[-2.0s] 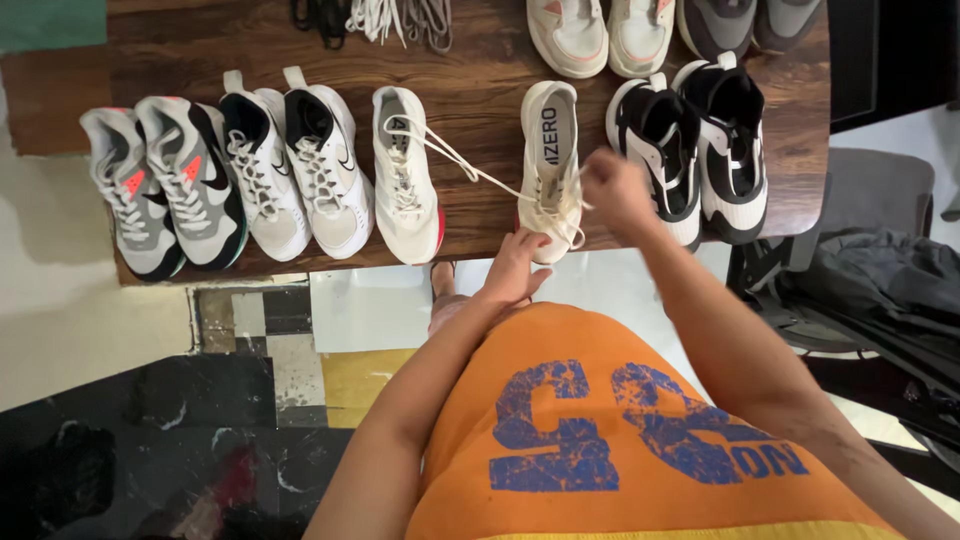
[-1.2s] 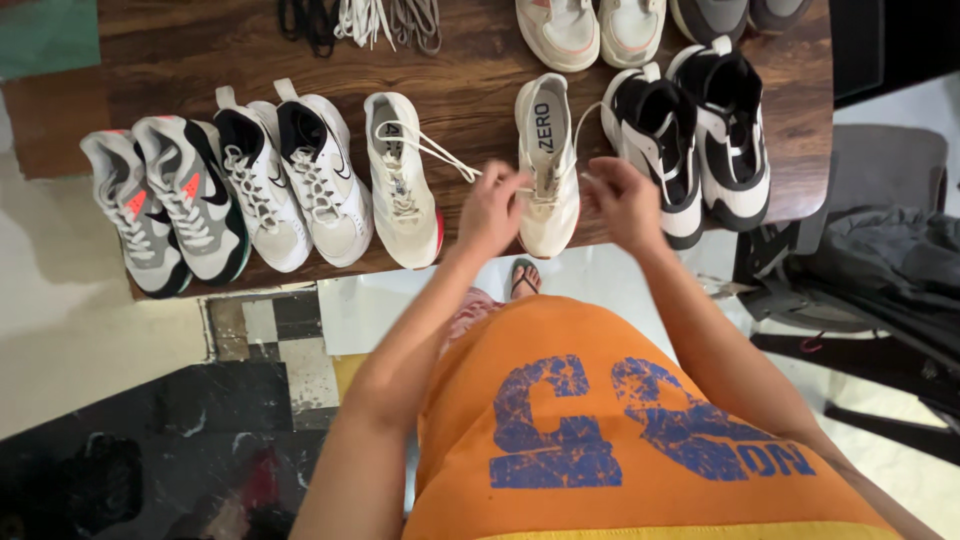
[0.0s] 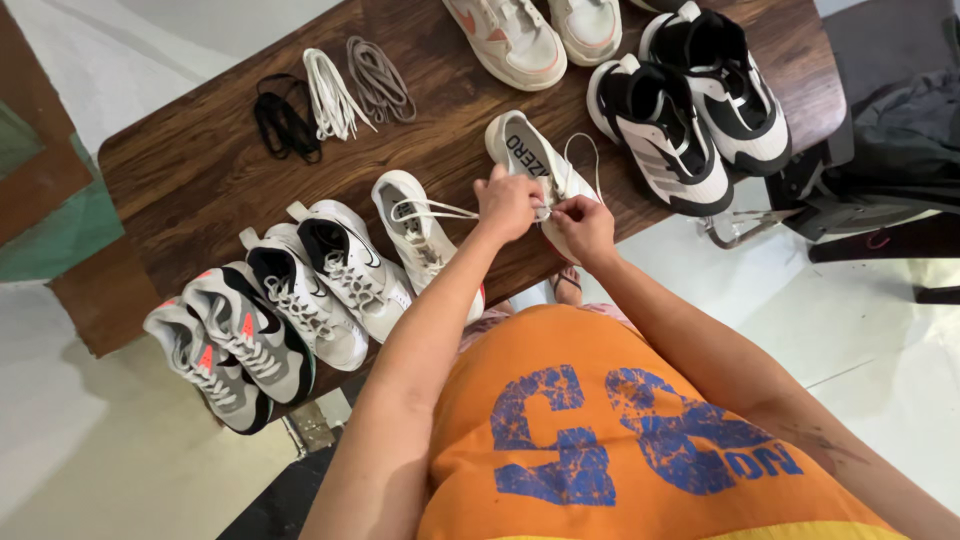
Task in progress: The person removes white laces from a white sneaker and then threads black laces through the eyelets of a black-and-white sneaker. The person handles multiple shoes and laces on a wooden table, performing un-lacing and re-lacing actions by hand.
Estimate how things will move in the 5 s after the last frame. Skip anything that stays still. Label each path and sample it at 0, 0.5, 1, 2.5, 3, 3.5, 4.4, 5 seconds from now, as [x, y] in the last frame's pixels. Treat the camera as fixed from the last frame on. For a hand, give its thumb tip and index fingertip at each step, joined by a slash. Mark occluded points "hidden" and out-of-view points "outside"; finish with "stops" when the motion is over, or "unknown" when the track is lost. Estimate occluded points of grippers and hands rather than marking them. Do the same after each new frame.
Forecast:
white Adizero sneaker: [543, 180] [544, 182] [541, 182] [534, 188] stops
left hand: [536, 200]/[538, 203] [529, 202]/[533, 204] [528, 204]/[530, 203] [526, 213]/[525, 214] [525, 214]/[526, 214] [523, 216]/[524, 214] [522, 218]/[519, 218] [532, 215]/[529, 214]
right hand: [554, 211]/[558, 207] [551, 215]/[552, 209] [548, 216]/[551, 214] [547, 225]/[548, 219] [545, 226]/[547, 223] [543, 230]/[542, 231] [527, 232]/[526, 216] [550, 212]/[550, 204]

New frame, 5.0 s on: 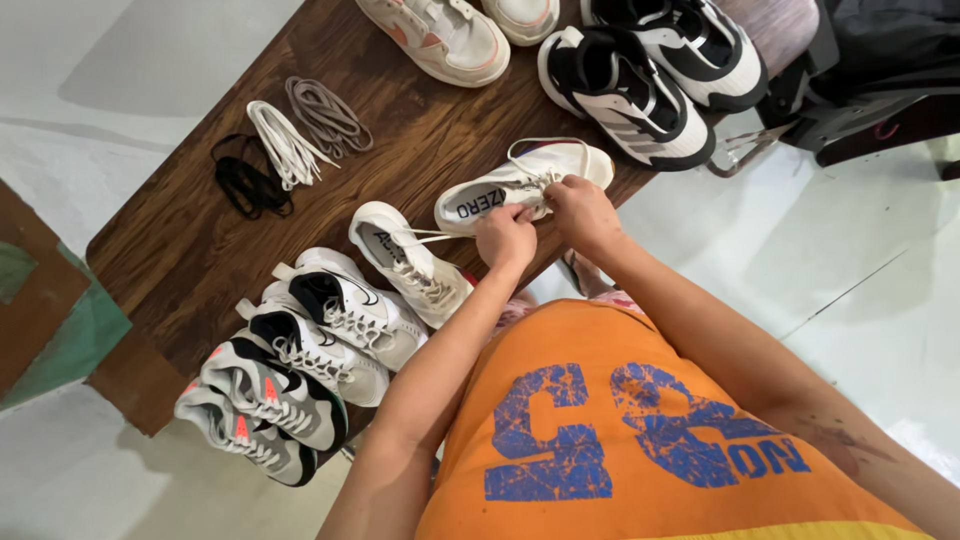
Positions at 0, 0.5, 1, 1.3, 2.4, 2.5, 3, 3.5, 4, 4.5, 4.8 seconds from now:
white Adizero sneaker: [525, 186] [526, 195] [533, 193] [537, 189] [548, 165] [548, 168] [541, 180] [546, 201] [542, 207] [534, 226] [528, 223]
white shoelace: [537, 189] [539, 198] [544, 197] [544, 187] [526, 205] [513, 204] [527, 203] [578, 224] [663, 180] [723, 166] [570, 240]
left hand: [532, 210]/[529, 209] [524, 215]/[525, 216] [530, 217]/[531, 217] [536, 211]/[537, 208] [443, 238]/[454, 236] [416, 225]/[427, 237] [482, 213]/[449, 189] [525, 225]/[540, 213] [512, 239]/[527, 225] [523, 233]/[517, 222] [526, 212]/[523, 215]
right hand: [550, 204]/[547, 196] [547, 215]/[550, 213] [545, 221]/[551, 216] [551, 226]/[548, 213] [576, 179]/[585, 173] [575, 176]/[581, 173] [567, 213]/[547, 205] [666, 153]/[669, 143] outside outside [598, 208]/[602, 209]

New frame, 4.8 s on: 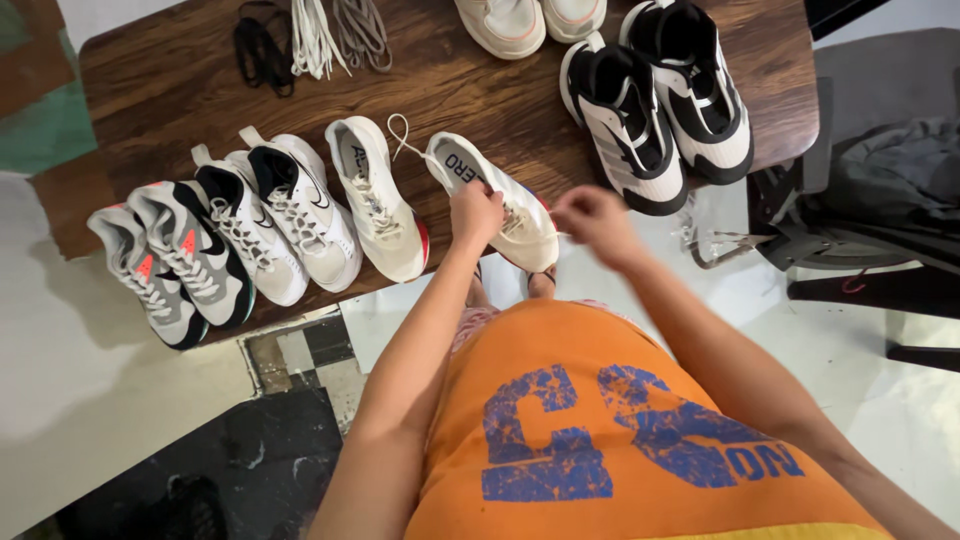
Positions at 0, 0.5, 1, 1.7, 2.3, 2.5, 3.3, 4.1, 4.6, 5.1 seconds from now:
white shoelace: [528, 226] [507, 225] [504, 221] [505, 216] [508, 219] [507, 217] [509, 218] [512, 219] [546, 186] [596, 137]
left hand: [499, 192]/[495, 194] [498, 202]/[499, 207] [498, 200]/[500, 207] [498, 201]/[502, 204] [500, 205]/[503, 209] [501, 204]/[501, 207] [502, 204]/[505, 209] [510, 203]/[511, 209] [516, 202]/[513, 207] [508, 199]/[510, 197]
right hand: [562, 206]/[565, 209] [527, 220]/[528, 215] [520, 217]/[524, 213] [519, 213]/[524, 207] [529, 218]/[528, 212] [524, 215]/[526, 212] [525, 215]/[529, 210] [521, 209]/[525, 202] unknown

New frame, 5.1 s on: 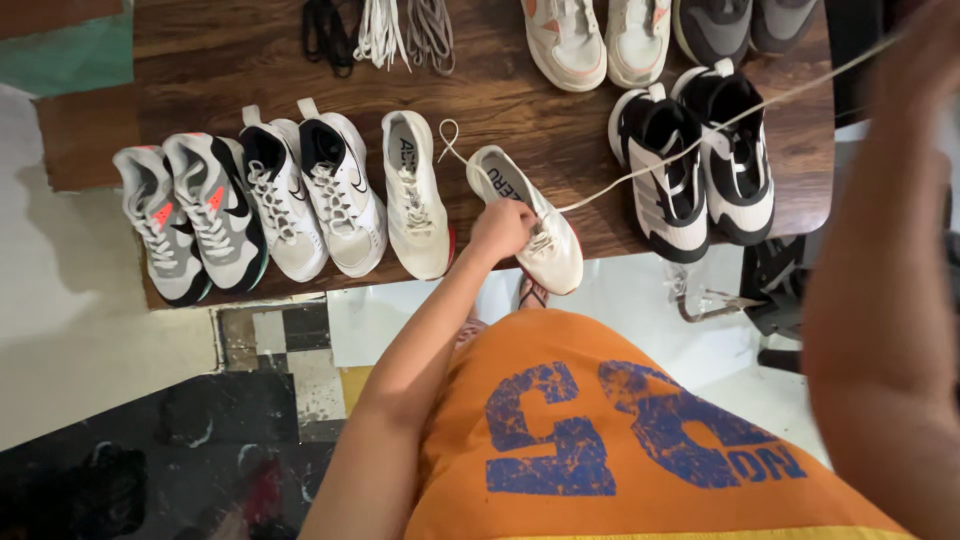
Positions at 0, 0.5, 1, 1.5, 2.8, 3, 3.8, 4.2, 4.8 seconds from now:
white Adizero sneaker: [526, 219] [527, 218] [541, 215] [541, 213] [544, 224] [544, 227] [543, 229] [542, 229] [515, 223]
white shoelace: [638, 175] [546, 227] [552, 228] [555, 227] [553, 230] [553, 230] [552, 228] [557, 226] [535, 239]
left hand: [531, 217]/[532, 216] [520, 225]/[522, 221] [533, 266]/[529, 258] [533, 225]/[535, 223] [531, 238]/[539, 241] [532, 243]/[535, 245] [529, 234]/[519, 238] [530, 233]/[519, 238] [431, 230]/[428, 227]
right hand: [801, 31]/[796, 18] [550, 227]/[542, 220] [566, 236]/[567, 230] [559, 240]/[559, 234] [553, 246]/[550, 239] [551, 248]/[551, 243] [554, 247]/[553, 237] [552, 249]/[556, 240] [584, 220]/[584, 196]

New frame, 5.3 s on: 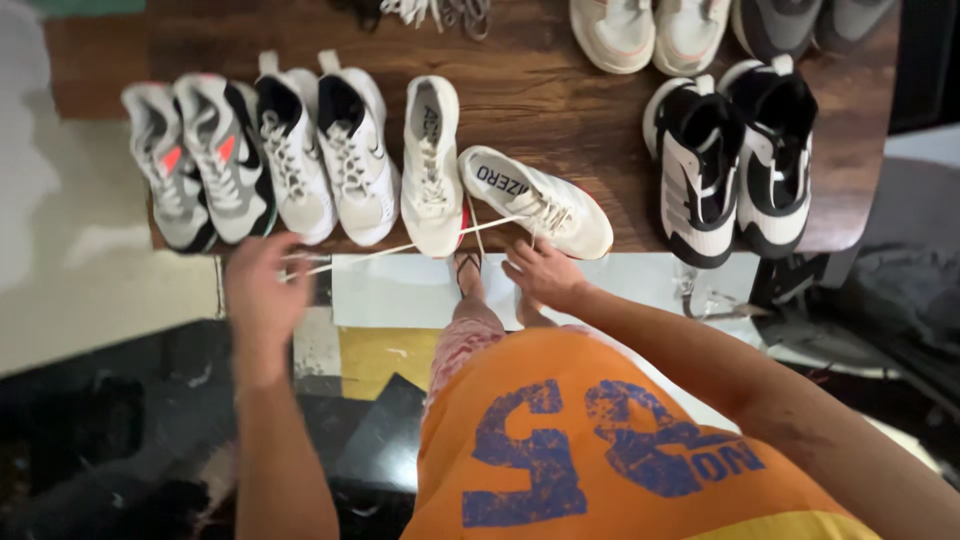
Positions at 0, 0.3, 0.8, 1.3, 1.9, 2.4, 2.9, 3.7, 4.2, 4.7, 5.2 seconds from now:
white Adizero sneaker: [535, 201] [535, 201] [535, 201] [535, 201] [512, 197] [516, 196] [516, 195] [512, 200] [520, 198] [518, 202] [518, 191]
white shoelace: [487, 224] [521, 224] [540, 255] [528, 267] [536, 215] [533, 211] [534, 210] [528, 215] [534, 217] [529, 221] [540, 210]
left hand: [320, 263]/[312, 241] [492, 285]/[499, 290] [484, 316]/[494, 311] [545, 350]/[559, 339] [521, 220]/[520, 208] [520, 209]/[521, 189] [525, 200]/[520, 191] [520, 195]/[521, 192] [521, 196]/[521, 190] [505, 181]/[502, 167] [526, 181]/[531, 179]
right hand: [530, 276]/[517, 261] [519, 283]/[518, 282] [544, 320]/[540, 308] [578, 297]/[555, 308] [563, 206]/[561, 210] [542, 204]/[548, 207] [544, 202]/[548, 204] [538, 206]/[541, 210] [536, 208]/[543, 204] [540, 215]/[555, 214] [572, 237]/[570, 221]

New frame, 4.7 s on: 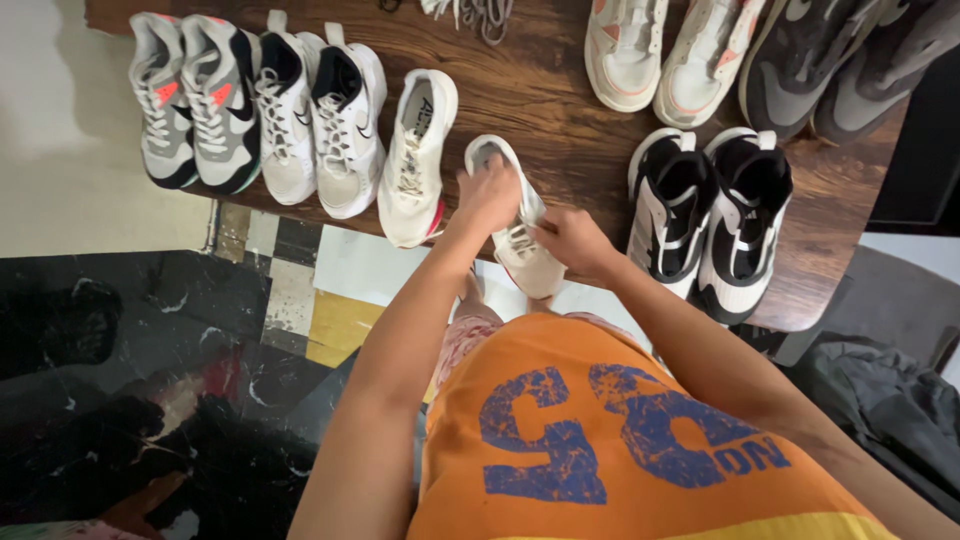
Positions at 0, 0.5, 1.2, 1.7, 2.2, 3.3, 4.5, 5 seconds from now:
white Adizero sneaker: [514, 216] [516, 206] [553, 236] [557, 239] [580, 259] [592, 247] [593, 237] [590, 237]
white shoelace: [521, 235] [533, 227] [547, 252] [541, 262] [581, 267] [609, 262] [590, 254] [585, 255]
left hand: [507, 193]/[507, 178] [527, 197]/[531, 196] [570, 205]/[574, 211] [547, 237]/[553, 242] [650, 215]/[660, 223] [593, 237]/[597, 233] [577, 239]/[597, 225] [575, 242]/[591, 224]
right hand: [532, 232]/[546, 234] [556, 260]/[559, 244] [540, 323]/[548, 305] [514, 319]/[512, 317] [588, 286]/[606, 270] [655, 253]/[665, 228] [608, 251]/[609, 246] [605, 252]/[605, 247]

